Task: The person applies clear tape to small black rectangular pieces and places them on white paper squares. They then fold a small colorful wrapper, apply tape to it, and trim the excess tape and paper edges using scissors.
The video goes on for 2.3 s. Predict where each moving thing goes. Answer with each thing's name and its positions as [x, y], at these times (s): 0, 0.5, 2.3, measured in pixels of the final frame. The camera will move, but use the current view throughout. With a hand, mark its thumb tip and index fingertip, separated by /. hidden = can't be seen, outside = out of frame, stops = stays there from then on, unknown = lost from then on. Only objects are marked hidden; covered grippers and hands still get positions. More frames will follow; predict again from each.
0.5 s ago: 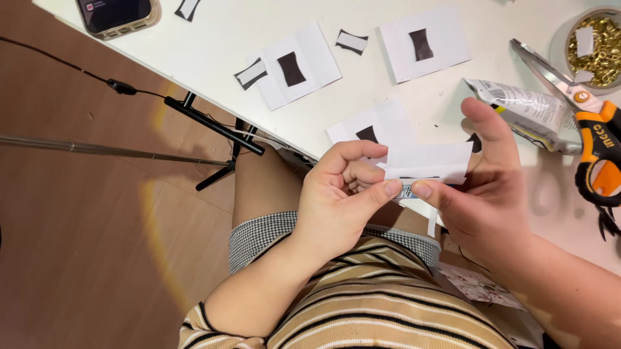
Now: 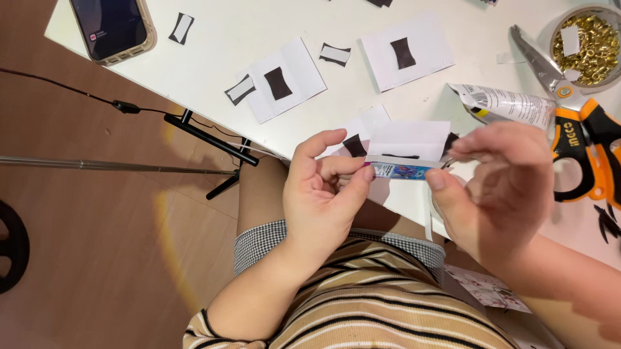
folded white paper with colorful wrapper: [408, 151] [417, 156] [402, 181]
left hand: [370, 172]/[345, 136] [397, 192]/[391, 168] [362, 179]/[349, 151]
right hand: [430, 173]/[479, 138] [409, 182]/[410, 180] [586, 105]/[569, 117]

